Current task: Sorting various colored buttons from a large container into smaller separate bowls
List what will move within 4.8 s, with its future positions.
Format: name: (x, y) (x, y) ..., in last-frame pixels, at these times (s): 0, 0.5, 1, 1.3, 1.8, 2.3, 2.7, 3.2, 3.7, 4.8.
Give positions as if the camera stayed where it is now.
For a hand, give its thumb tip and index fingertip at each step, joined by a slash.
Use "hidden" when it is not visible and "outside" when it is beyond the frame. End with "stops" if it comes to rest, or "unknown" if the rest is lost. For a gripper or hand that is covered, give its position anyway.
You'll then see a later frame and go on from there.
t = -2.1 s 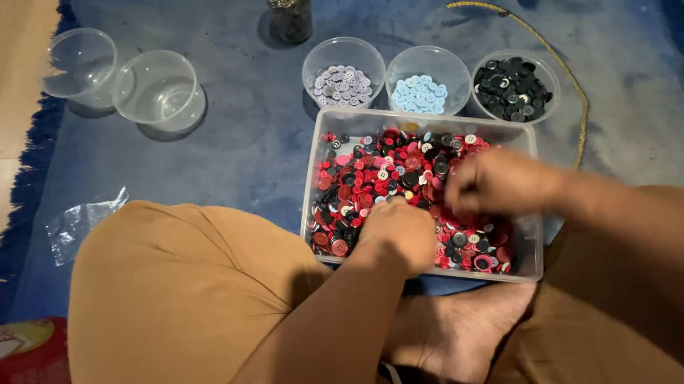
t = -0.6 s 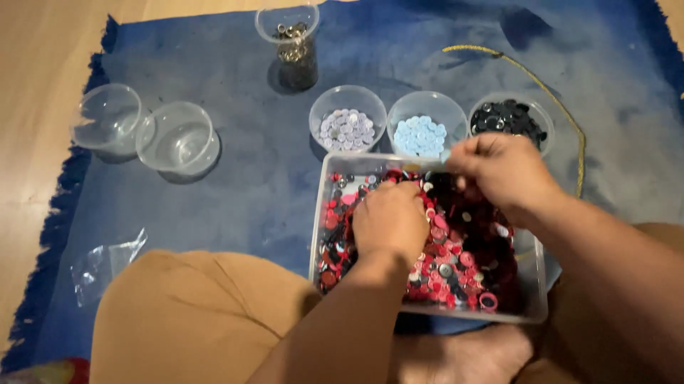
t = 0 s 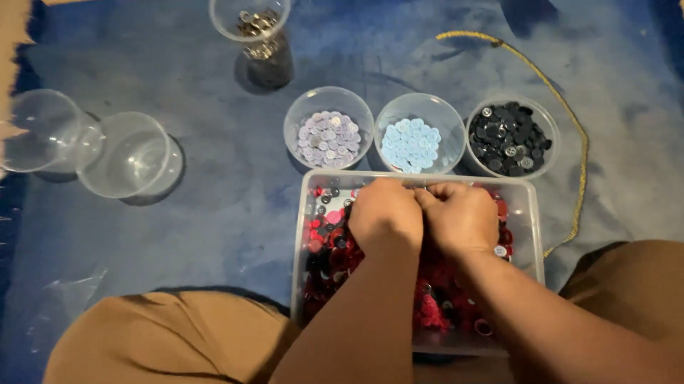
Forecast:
left hand: (411, 194)/(398, 200) (419, 196)/(424, 203) (416, 192)/(412, 201) (419, 271)/(421, 273) (483, 369)/(436, 341) (390, 300)/(387, 301) (364, 272)/(370, 257) (370, 274)/(370, 276) (384, 285)/(382, 292) (381, 286)/(382, 286)
right hand: (416, 201)/(427, 203) (452, 212)/(444, 207) (495, 212)/(483, 214) (490, 270)/(494, 263) (463, 298)/(457, 292) (460, 302)/(459, 293) (467, 261)/(456, 261) (459, 291)/(466, 283) (466, 279)/(460, 277) (457, 283)/(454, 276)

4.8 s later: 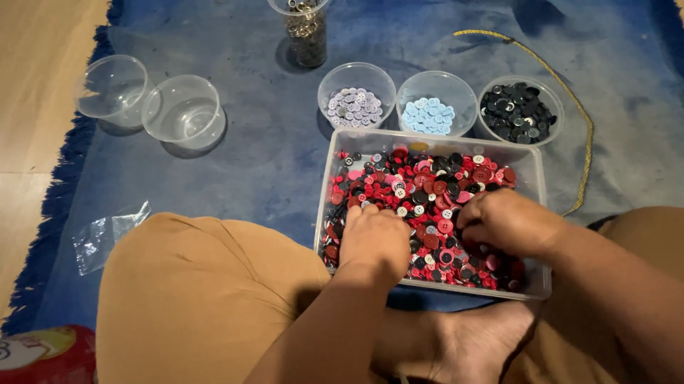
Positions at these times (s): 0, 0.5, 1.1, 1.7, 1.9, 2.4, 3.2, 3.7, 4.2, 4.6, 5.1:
left hand: (396, 238)/(396, 243) (398, 229)/(404, 229) (398, 230)/(407, 230) (392, 234)/(402, 226) (399, 235)/(408, 218) (400, 230)/(406, 210) (373, 243)/(375, 239) (374, 245)/(374, 236) (376, 245)/(375, 240) (378, 247)/(379, 243) (381, 245)/(382, 243)
right hand: (466, 241)/(463, 237) (472, 242)/(469, 238) (461, 216)/(460, 213) (468, 212)/(458, 210) (473, 216)/(467, 213) (460, 184)/(452, 180) (490, 253)/(482, 248) (486, 229)/(477, 223) (441, 171)/(444, 164) (440, 178)/(442, 180) (496, 189)/(500, 194)

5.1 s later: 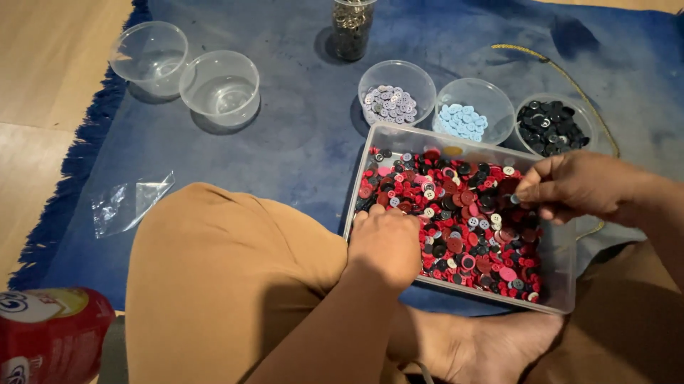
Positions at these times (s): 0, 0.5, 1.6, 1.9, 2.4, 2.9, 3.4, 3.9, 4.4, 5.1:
lavender button: (472, 222) (472, 222) (471, 232) (443, 233) hidden hidden hidden hidden hidden hidden
left hand: (404, 241)/(404, 240) (406, 243)/(407, 239) (444, 261)/(440, 243) (442, 248)/(440, 250) (401, 114)/(403, 125) (426, 219)/(422, 220) (430, 224)/(426, 224) (412, 225)/(414, 226) (446, 233)/(441, 246) (424, 236)/(425, 229)
right hand: (522, 199)/(525, 204) (494, 222)/(487, 214) (478, 226)/(473, 222) (449, 237)/(447, 228) (487, 228)/(486, 222) (490, 229)/(487, 233) (480, 221)/(482, 214) (482, 228)/(481, 232) (477, 213)/(473, 220) (477, 239)/(476, 240)

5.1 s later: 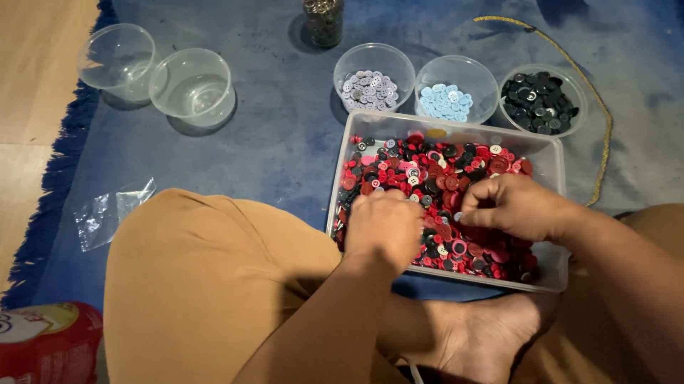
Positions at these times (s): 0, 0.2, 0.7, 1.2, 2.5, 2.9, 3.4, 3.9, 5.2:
left hand: (414, 226)/(416, 219) (441, 219)/(443, 225) (374, 101)/(379, 112) (449, 204)/(415, 206) (408, 191)/(417, 195) (417, 194)/(417, 193) (418, 204)/(423, 194) (412, 216)/(419, 202) (406, 225)/(407, 223)
right hand: (470, 225)/(469, 227) (456, 230)/(462, 234) (449, 237)/(453, 234) (445, 221)/(441, 225) (467, 143)/(460, 138) (437, 191)/(431, 184) (437, 202)/(436, 195) (431, 223)/(435, 224) (489, 70)/(490, 72)

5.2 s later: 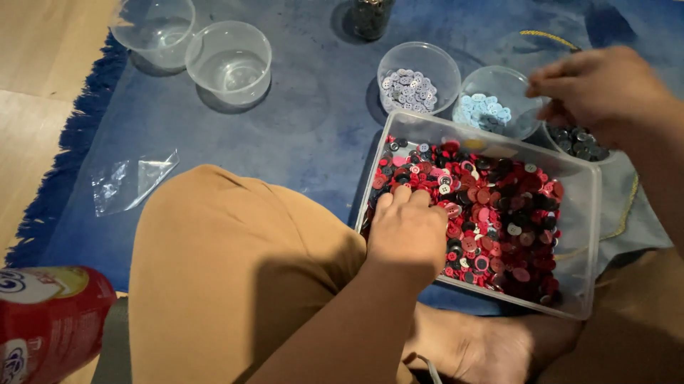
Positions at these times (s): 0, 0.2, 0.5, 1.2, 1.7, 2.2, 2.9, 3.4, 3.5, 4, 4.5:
left hand: (431, 230)/(431, 228) (432, 235)/(429, 230) (432, 241)/(440, 236) (420, 250)/(420, 249) (430, 246)/(426, 248) (432, 244)/(427, 247) (429, 243)/(430, 238) (433, 243)/(435, 245) (435, 243)/(433, 245) (446, 250)/(449, 235) (450, 252)/(445, 242)
right hand: (537, 83)/(536, 85) (533, 147)/(514, 155) (491, 240)/(442, 212) (492, 236)/(486, 225) (478, 245)/(473, 240) (487, 245)/(479, 239) (487, 152)/(486, 145) (472, 227)/(468, 221) (472, 227)/(470, 222) (497, 233)/(483, 230) (551, 175)/(544, 165)

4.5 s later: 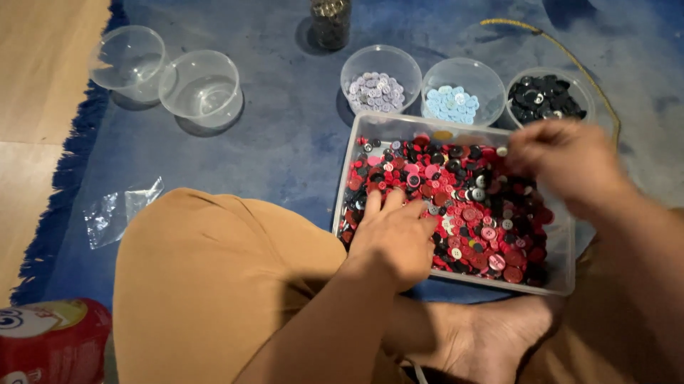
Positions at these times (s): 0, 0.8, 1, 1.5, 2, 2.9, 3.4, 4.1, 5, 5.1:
left hand: (426, 242)/(423, 233) (413, 208)/(417, 202) (411, 210)/(409, 188) (406, 171)/(410, 175) (406, 144)/(413, 134) (407, 218)/(411, 209) (420, 230)/(410, 233) (413, 226)/(416, 220) (414, 220)/(413, 227) (407, 217)/(413, 223)
right hand: (519, 154)/(512, 146) (438, 218)/(429, 209) (436, 216)/(433, 218) (468, 191)/(460, 189) (537, 133)/(532, 124) (475, 223)/(475, 226) (512, 154)/(509, 146) (475, 189)/(466, 188) (457, 195)/(450, 189) (462, 194)/(455, 190)

